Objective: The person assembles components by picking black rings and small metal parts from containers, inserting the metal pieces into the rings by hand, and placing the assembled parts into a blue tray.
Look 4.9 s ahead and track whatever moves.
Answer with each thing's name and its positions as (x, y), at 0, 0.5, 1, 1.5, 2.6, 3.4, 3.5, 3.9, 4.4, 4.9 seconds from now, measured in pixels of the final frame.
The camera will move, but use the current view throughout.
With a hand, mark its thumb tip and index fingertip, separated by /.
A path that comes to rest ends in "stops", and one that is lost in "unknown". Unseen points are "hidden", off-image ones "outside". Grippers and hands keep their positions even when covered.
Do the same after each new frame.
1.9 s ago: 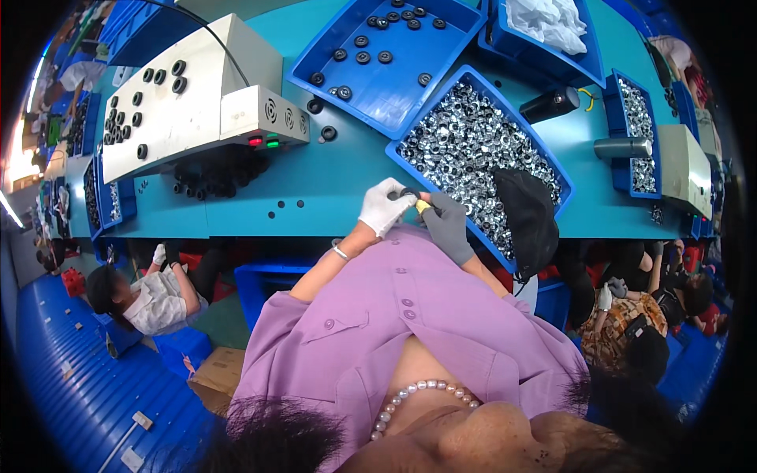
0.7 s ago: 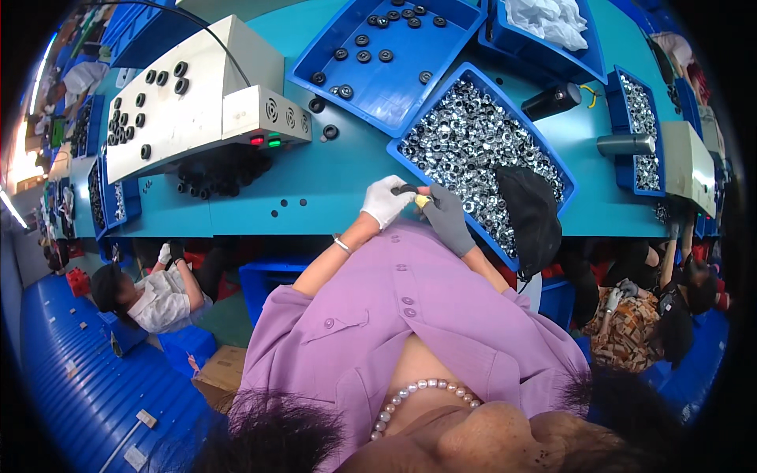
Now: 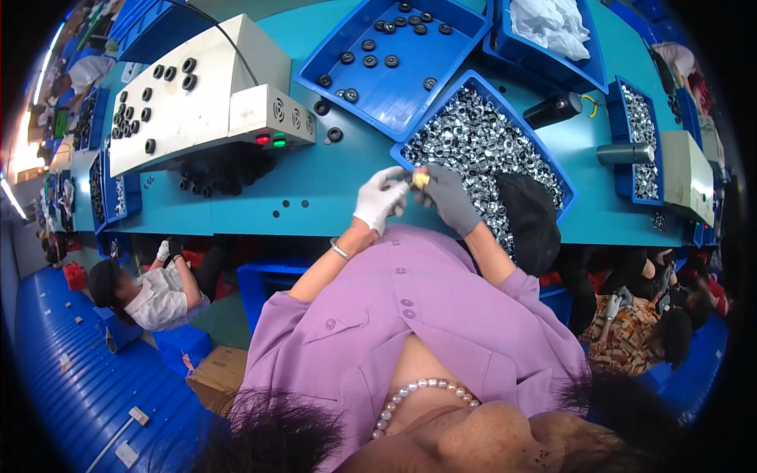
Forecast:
black rubber ring: (406, 177) (398, 70) (424, 28) stops
black rubber ring: hidden (394, 180) (404, 178) (403, 187) (420, 190) (420, 189) (416, 190) (410, 190) (410, 186) (409, 179)
black rubber ring: hidden (379, 214) (391, 213) hidden (403, 214) hidden hidden hidden hidden hidden
small chrome hub insert: hidden (439, 171) (433, 177) (421, 189) hidden hidden hidden hidden hidden hidden
left hand: (400, 181)/(401, 174) (383, 180)/(399, 165) (403, 190)/(406, 168) (415, 195)/(401, 178) (417, 190)/(423, 187) (422, 193)/(420, 190) (421, 194)/(419, 193) (417, 192)/(412, 194) (406, 182)/(411, 190) (410, 182)/(412, 179)
right hand: (421, 176)/(410, 174) (440, 170)/(430, 158) (441, 187)/(435, 174) (435, 196)/(422, 184) (431, 200)/(426, 184) (437, 202)/(428, 185) (435, 203)/(425, 186) (427, 204)/(419, 188) (420, 196)/(412, 185) (424, 178)/(415, 167)

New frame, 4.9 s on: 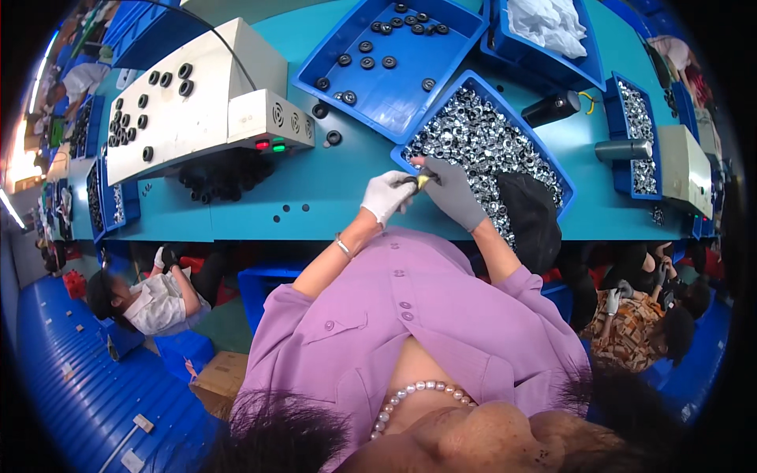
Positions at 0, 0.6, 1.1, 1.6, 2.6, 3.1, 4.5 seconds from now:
black rubber ring: (412, 180) (412, 150) hidden hidden hidden hidden hidden
black rubber ring: hidden (387, 196) (399, 177) (405, 183) (417, 184) (425, 188) (420, 179)
small chrome hub insert: hidden hidden (451, 149) (443, 179) (435, 190) hidden hidden
left hand: (412, 183)/(414, 180) (381, 156)/(398, 159) (383, 168)/(405, 159) (390, 176)/(410, 178) (425, 192)/(411, 168) (417, 186)/(423, 186) (426, 183)/(424, 174)
right hand: (427, 179)/(418, 168) (428, 157)/(419, 150) (460, 160)/(455, 150) (455, 186)/(447, 173) (449, 195)/(438, 184) (441, 199)/(433, 186) (438, 190)/(429, 177)

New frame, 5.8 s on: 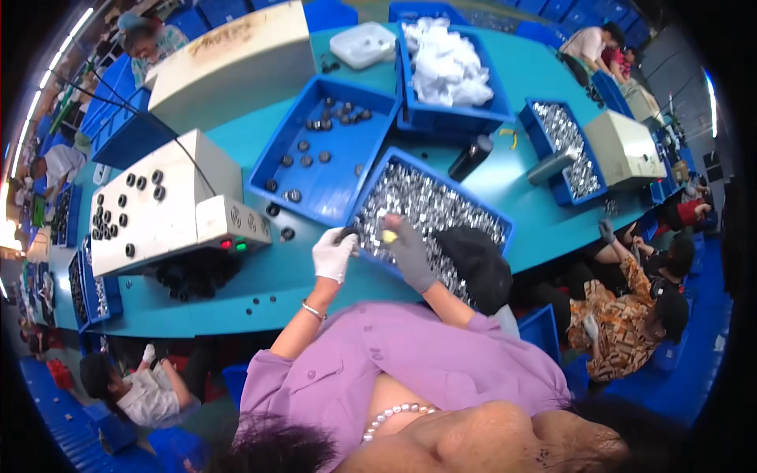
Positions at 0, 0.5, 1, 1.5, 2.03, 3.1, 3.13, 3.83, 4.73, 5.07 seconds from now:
black flip-lid thermos: (471, 157) (467, 157) (448, 161) (416, 197) (429, 283) outside outside hidden (423, 264) (432, 256)
left hand: (351, 234)/(349, 227) (372, 212)/(368, 200) (441, 194)/(422, 129) (436, 225)/(421, 166) (399, 303)/(338, 205) (307, 257)/(307, 252) (306, 257)/(305, 252) (314, 253)/(313, 247) (394, 352)/(415, 167) (447, 268)/(447, 233)
right hand: (394, 232)/(394, 218) (451, 163)/(481, 157) (434, 181)/(447, 160) (405, 235)/(416, 188) (385, 235)/(405, 163) unknown

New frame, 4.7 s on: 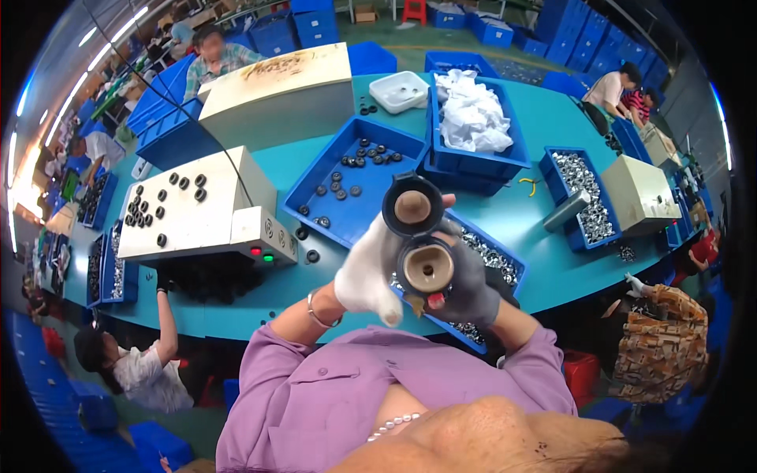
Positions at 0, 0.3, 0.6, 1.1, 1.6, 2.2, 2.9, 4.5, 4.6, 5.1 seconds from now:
black flip-lid thermos: (425, 258) (439, 272) (511, 203) (501, 202) stops
handful of black rings: hidden hidden hidden hidden hidden hidden hidden hidden (246, 296) (297, 303)
handful of assembled black wheels: hidden hidden hidden hidden hidden hidden (355, 160) (373, 118) (372, 110) (364, 128)
left hand: (393, 334)/(430, 190) (454, 292)/(456, 254) (398, 285)/(393, 265) (263, 290)/(254, 283) unknown
right hand: (409, 293)/(425, 239) (425, 291)/(433, 261) (496, 210)/(522, 194) (494, 204)/(511, 195) (507, 230)/(520, 219) (396, 224)/(387, 209) (376, 196)/(373, 187) (375, 108)/(370, 107) (376, 98)/(371, 97) (367, 116)/(359, 115)

